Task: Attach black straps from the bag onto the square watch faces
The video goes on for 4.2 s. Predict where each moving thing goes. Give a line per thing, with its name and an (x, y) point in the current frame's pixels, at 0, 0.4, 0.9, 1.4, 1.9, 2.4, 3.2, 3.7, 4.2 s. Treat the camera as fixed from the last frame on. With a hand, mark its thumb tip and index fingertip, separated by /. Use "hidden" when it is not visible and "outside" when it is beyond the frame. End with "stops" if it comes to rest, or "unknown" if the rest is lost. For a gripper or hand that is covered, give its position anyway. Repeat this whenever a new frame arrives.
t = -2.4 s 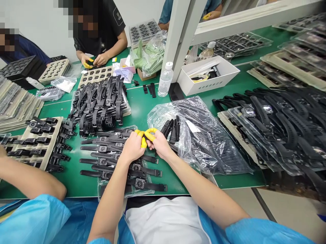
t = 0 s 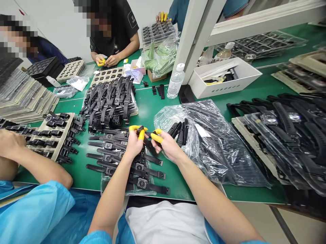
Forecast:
square black smartwatch: (141, 130) (148, 136) (148, 135) (148, 134) (149, 136) (148, 133) (144, 139) (141, 151) (130, 152)
black watch strap: (155, 140) (156, 144) (157, 144) (156, 143) (156, 143) (155, 141) (153, 130) (152, 139) (146, 144)
left hand: (143, 131)/(140, 129) (144, 139)/(153, 131) (145, 136)/(152, 130) (144, 138)/(152, 130) (148, 140)/(153, 131) (148, 137)/(151, 127) (145, 144)/(147, 136) (140, 158)/(142, 150) (111, 165)/(117, 159)
right hand: (150, 135)/(153, 137) (148, 140)/(150, 141) (149, 138)/(152, 140) (150, 137)/(152, 139) (149, 137)/(153, 139) (148, 137)/(151, 138) (154, 137)/(151, 134) (150, 148)/(151, 142) (146, 147)/(146, 143)

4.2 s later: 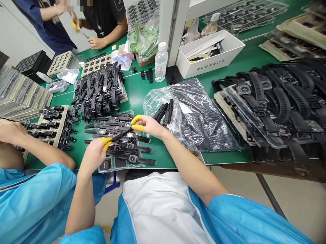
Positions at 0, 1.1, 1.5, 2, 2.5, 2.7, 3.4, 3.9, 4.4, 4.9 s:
square black smartwatch: (121, 135) (120, 162) (120, 162) (120, 162) (120, 162) (120, 162) (120, 162) hidden hidden hidden
black watch strap: (135, 127) (144, 164) (144, 164) (144, 164) (144, 164) (144, 164) (144, 164) hidden hidden hidden
square black smartwatch: (105, 165) hidden hidden hidden hidden (106, 167) (109, 148) (132, 117) (134, 123) (134, 123)
black watch strap: hidden (153, 120) (153, 120) (153, 120) (152, 114) (153, 114) (148, 121) (147, 124) (141, 127) (142, 128)
left hand: (104, 147)/(110, 142) (106, 165)/(114, 162) (111, 159)/(111, 160) (100, 169)/(103, 167) (104, 167)/(104, 168) (104, 167)/(104, 167) (110, 149)/(110, 147) (134, 121)/(135, 115) (133, 124)/(140, 116) (132, 126)/(140, 119)
right hand: (131, 126)/(133, 124) (151, 123)/(151, 118) (152, 123)/(151, 119) (149, 120)/(149, 118) (146, 112)/(148, 112) (149, 107)/(151, 108) (145, 108)/(146, 116) (141, 112)/(145, 119) (134, 120)/(139, 126) (134, 121)/(138, 128)

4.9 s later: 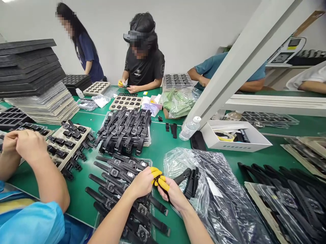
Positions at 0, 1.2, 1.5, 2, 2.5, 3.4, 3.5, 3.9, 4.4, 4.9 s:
square black smartwatch: (156, 178) (158, 173) (159, 173) (157, 175) (158, 175) (137, 159) (132, 158) (157, 173) stops
black watch strap: (165, 191) (166, 184) (166, 185) (165, 186) (166, 184) (153, 176) (149, 174) (166, 188) stops
left hand: (151, 179)/(162, 175) (156, 178)/(163, 172) (157, 178)/(164, 171) (156, 179)/(162, 174) (157, 179)/(161, 177) (141, 160)/(136, 158) (135, 156)/(130, 156) (154, 176)/(162, 169) (152, 175)/(162, 170) (156, 178)/(163, 170)
right hand: (158, 178)/(158, 185) (163, 171)/(162, 173) (164, 172)/(162, 172) (162, 172)/(161, 173) (161, 174)/(160, 174) (158, 178)/(159, 186) (157, 179)/(159, 185) (160, 177)/(159, 179) stops

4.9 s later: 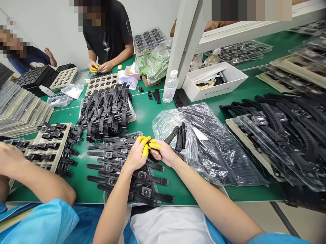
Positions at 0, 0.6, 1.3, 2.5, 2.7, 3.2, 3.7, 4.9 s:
square black smartwatch: (148, 143) (149, 145) (150, 144) (148, 142) (140, 139) (142, 139) (148, 145) hidden
black watch strap: (156, 151) (157, 152) (158, 151) (156, 150) (151, 146) (154, 144) (157, 146) hidden
left hand: (146, 147)/(151, 138) (146, 147)/(152, 139) (148, 147)/(152, 139) (146, 146)/(151, 138) (140, 142)/(143, 135) (143, 144)/(142, 133) (150, 149)/(156, 140) unknown
right hand: (149, 144)/(151, 147) (149, 145)/(151, 147) (149, 144)/(153, 147) (146, 144)/(149, 148) (146, 145)/(149, 149) (148, 143)/(150, 144) (154, 143)/(151, 139) unknown

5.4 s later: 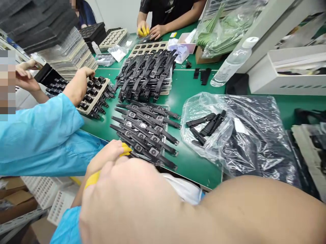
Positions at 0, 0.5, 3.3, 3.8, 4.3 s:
clear plastic tray of black watches: (146, 132) (146, 132) (145, 147) (205, 152) outside

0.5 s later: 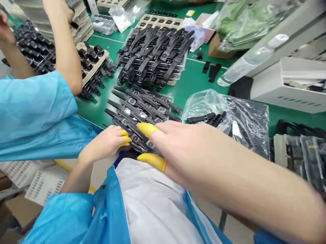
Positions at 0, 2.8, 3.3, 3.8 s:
clear plastic tray of black watches: (144, 121) (150, 141) (219, 154) outside
right hand: (144, 162)/(147, 147) (188, 109)/(199, 117) (272, 130)/(266, 137) outside

